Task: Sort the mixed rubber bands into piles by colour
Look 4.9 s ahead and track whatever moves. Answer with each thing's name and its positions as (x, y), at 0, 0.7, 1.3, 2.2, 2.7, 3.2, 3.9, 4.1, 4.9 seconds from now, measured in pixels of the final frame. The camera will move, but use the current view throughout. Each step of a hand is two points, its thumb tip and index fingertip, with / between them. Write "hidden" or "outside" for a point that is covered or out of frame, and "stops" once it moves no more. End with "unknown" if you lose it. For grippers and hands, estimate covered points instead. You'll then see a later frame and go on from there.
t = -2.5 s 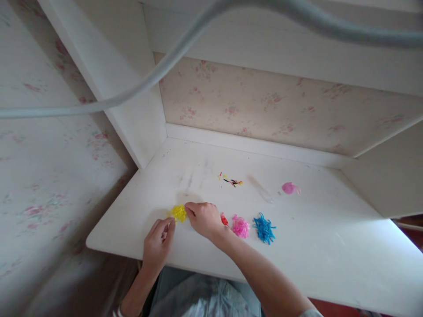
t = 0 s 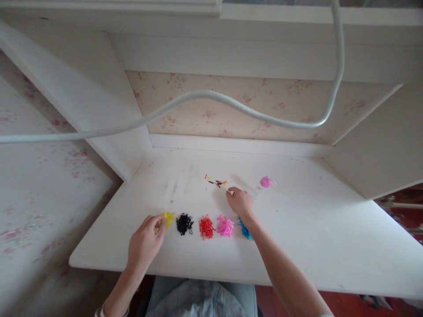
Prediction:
yellow rubber band: (225, 185) (225, 184) (189, 204) hidden hidden hidden hidden hidden hidden
yellow rubber band: (211, 179) (211, 179) (211, 179) (211, 179) (211, 179) (208, 177) (193, 187) (175, 205) hidden
left hand: (165, 221)/(165, 219) (158, 228)/(159, 225) (151, 230)/(153, 227) (155, 223)/(157, 221) (205, 185)/(206, 186) (209, 180)/(208, 181) (193, 186)/(193, 188) (174, 204)/(176, 203) (155, 227)/(159, 223)
right hand: (229, 193)/(229, 191) (228, 184)/(229, 187) (190, 202)/(189, 204) (212, 216)/(211, 216) (271, 236)/(271, 234) (270, 235)/(268, 232) (263, 229)/(260, 227) (230, 214)/(227, 214) (212, 179)/(212, 179)

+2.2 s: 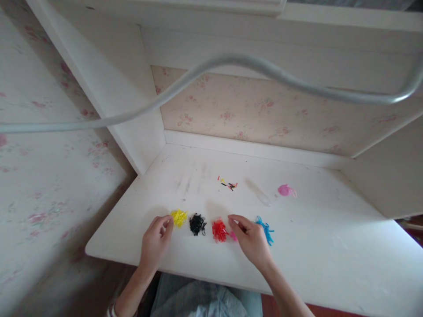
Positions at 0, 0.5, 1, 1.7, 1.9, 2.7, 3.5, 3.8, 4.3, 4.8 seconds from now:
yellow rubber band: (223, 180) (223, 180) (221, 179) (208, 187) (190, 204) hidden hidden hidden hidden hidden
yellow rubber band: hidden hidden hidden hidden hidden (226, 180) (178, 215) hidden hidden hidden
left hand: (173, 221)/(174, 218) (221, 187)/(221, 188) (224, 182)/(222, 182) (210, 187)/(209, 188) (192, 203)/(192, 203) (172, 224)/(175, 221) (162, 224)/(163, 220) (164, 224)/(165, 220) (208, 206)/(207, 205) (226, 183)/(223, 184)
right hand: (232, 220)/(228, 220) (290, 246)/(287, 244) (289, 245)/(284, 242) (283, 239)/(276, 236) (249, 220)/(244, 219) (227, 181)/(226, 181) (183, 213)/(184, 219) (205, 212)/(202, 218) (292, 244)/(290, 242) (290, 241)/(283, 238)

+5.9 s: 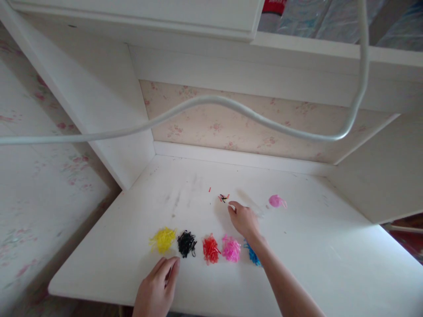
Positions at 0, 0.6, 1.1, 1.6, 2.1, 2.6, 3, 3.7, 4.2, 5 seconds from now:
black rubber band: (224, 200) (223, 199) (216, 211) hidden hidden hidden hidden hidden hidden hidden
black rubber band: hidden hidden (221, 198) (221, 198) (221, 198) (224, 199) (221, 206) (186, 240) hidden hidden
left hand: (177, 266)/(179, 261) (173, 264)/(175, 260) (174, 265)/(177, 262) (175, 266)/(178, 263) (211, 239)/(210, 234) (231, 201)/(226, 200) (223, 204)/(221, 207) (188, 246)/(188, 241) (175, 260)/(179, 251) (174, 260)/(177, 253)
right hand: (231, 208)/(229, 205) (226, 198)/(227, 200) (222, 213)/(219, 215) (204, 241)/(202, 250) (289, 263)/(286, 261) (292, 263)/(286, 262) (288, 264)/(280, 261) (230, 200)/(229, 197) (225, 196)/(224, 198) (226, 202)/(224, 204)

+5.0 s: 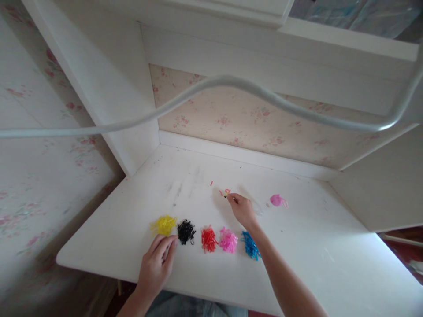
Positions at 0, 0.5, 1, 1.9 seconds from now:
black rubber band: (226, 196) (191, 228) hidden hidden
red rubber band: (221, 193) (221, 193) (221, 193) (219, 208)
left hand: (175, 245)/(178, 239) (172, 245)/(174, 240) (205, 214)/(205, 215) (220, 208)/(218, 210)
right hand: (229, 196)/(226, 198) (197, 229)/(197, 237) (273, 265)/(267, 274) (265, 265)/(261, 277)

